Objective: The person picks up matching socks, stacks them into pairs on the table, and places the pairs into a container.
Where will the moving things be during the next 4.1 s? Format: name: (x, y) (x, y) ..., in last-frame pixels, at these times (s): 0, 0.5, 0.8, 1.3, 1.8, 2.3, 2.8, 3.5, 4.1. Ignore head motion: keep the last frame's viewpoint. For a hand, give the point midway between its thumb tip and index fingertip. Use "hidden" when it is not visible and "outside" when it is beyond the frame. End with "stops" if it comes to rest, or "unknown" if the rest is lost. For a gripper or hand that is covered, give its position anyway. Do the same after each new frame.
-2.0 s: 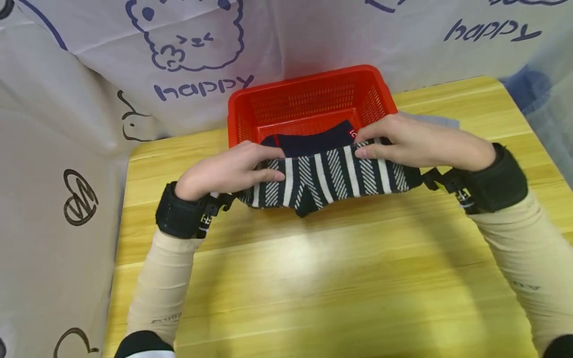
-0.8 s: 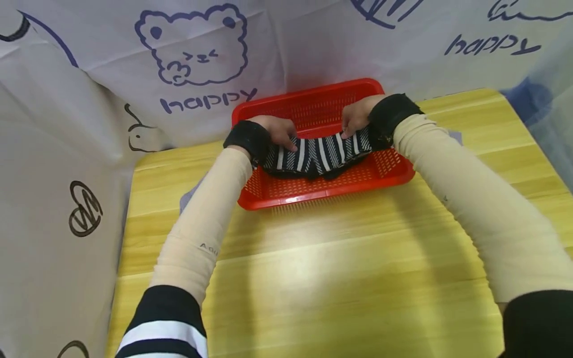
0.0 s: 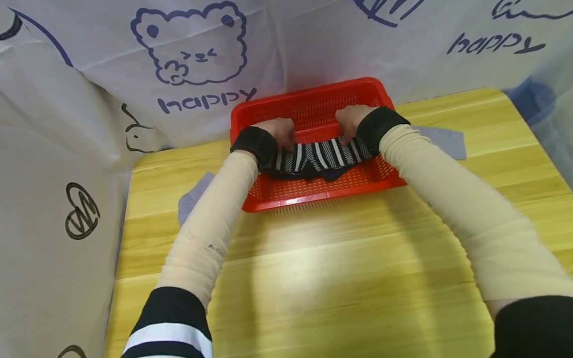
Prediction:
gray sock: (192, 199) (192, 199) (192, 199) (192, 199) (192, 199) (192, 199) (192, 199) (199, 198) (182, 184)
left hand: (291, 148) (291, 159) (290, 161) (291, 161) (295, 140) (223, 152) (194, 181) (195, 188) (178, 174)
right hand: (337, 139) (329, 154) (332, 156) (334, 153) (325, 142) (339, 168) (335, 220) (329, 228) (330, 229)

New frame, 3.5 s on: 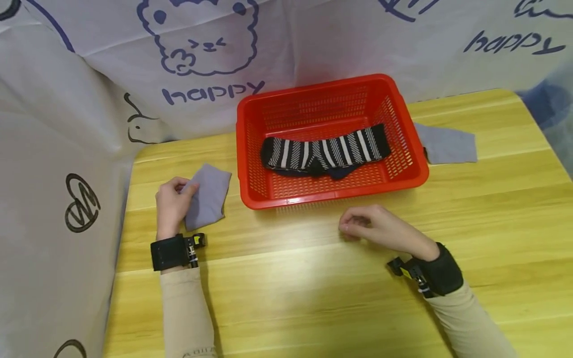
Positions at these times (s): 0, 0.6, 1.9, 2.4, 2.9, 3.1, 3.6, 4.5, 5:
gray sock: (208, 196) (195, 183) (324, 255) (337, 263) (355, 249) (352, 247) (340, 247) (337, 239) (342, 239)
left hand: (199, 183) (183, 169) (327, 237) (329, 232) (336, 237) (333, 235) (328, 230) (305, 223) (322, 224)
right hand: (337, 229) (338, 229) (339, 230) (350, 230) (358, 222) (358, 217) (356, 219) (368, 219) (368, 217)

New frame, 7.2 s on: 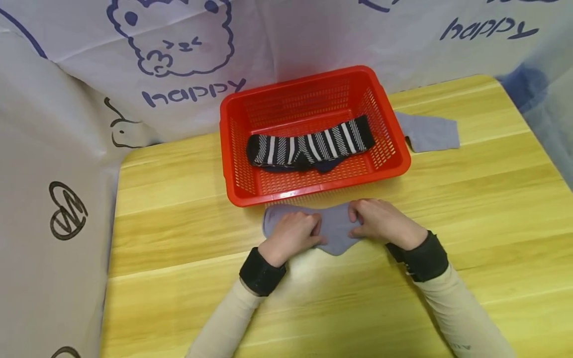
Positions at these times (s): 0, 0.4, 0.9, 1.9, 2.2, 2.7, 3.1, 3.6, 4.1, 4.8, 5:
gray sock: (329, 228) (328, 228) (310, 214) stops
gray sock: (426, 131) (426, 131) (426, 131) (413, 133) (436, 154) (406, 198) (355, 222) (331, 245) (331, 247) (330, 238) (332, 244)
left hand: (317, 236) (314, 239) (312, 239) (311, 236) (311, 236) (316, 235) (334, 234) (327, 246) (315, 241) (303, 234) (301, 241)
right hand: (348, 226) (362, 214) (399, 172) (409, 137) (428, 151) (399, 198) (360, 226) (335, 246) (334, 235) (331, 226) (329, 226)

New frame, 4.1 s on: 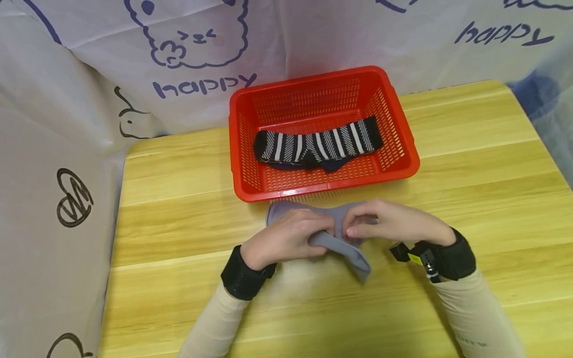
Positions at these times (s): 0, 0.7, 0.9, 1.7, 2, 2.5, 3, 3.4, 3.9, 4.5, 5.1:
gray sock: (338, 246) (337, 237) (339, 243) (335, 246) (336, 237) (331, 237) (327, 233) (326, 231) (324, 231) (324, 231) (328, 231)
left hand: (322, 239) (310, 232) (307, 239) (305, 231) (297, 224) (290, 225) (284, 224) (282, 223) (278, 224) (286, 221) (304, 238)
right hand: (341, 234) (337, 226) (335, 225) (334, 232) (341, 223) (347, 221) (355, 219) (358, 215) (353, 213) (353, 211) (360, 212)

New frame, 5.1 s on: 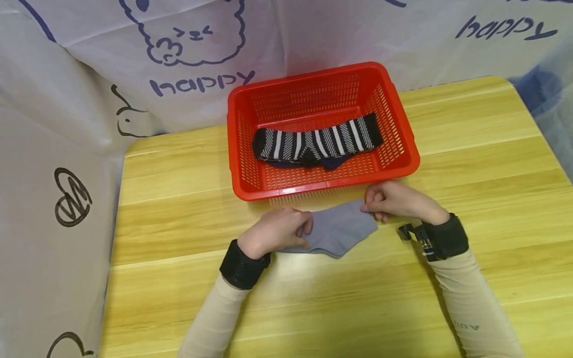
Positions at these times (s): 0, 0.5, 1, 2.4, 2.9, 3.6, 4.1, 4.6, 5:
gray sock: (328, 230) (327, 228) (321, 228) (315, 221) (315, 220) (320, 220) (323, 220) (324, 219) (319, 218)
left hand: (303, 237) (314, 247) (305, 245) (291, 225) (288, 226) (285, 220) (287, 216) (286, 218) (301, 226)
right hand: (360, 210) (333, 237) (327, 244) (321, 225) (324, 219) (345, 219) (361, 216) (362, 217) (331, 232)

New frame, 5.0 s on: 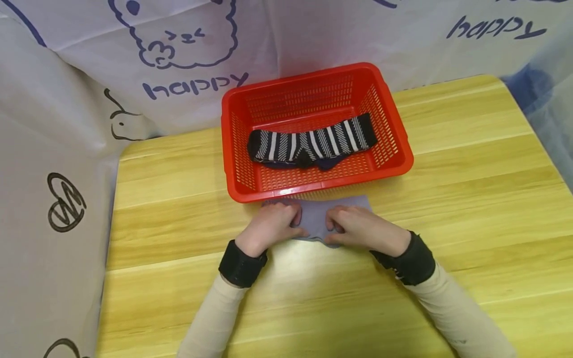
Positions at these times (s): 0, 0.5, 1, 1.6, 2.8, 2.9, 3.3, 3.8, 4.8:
gray sock: (315, 219) (316, 217) (318, 219) (317, 220) (317, 221) (317, 221) (318, 221) (323, 221) (325, 226)
left hand: (297, 227) (304, 232) (302, 234) (303, 234) (286, 225) (286, 225) (286, 225) (286, 222) (305, 211)
right hand: (327, 232) (327, 237) (329, 239) (331, 240) (344, 232) (346, 231) (348, 232) (360, 218) (344, 206)

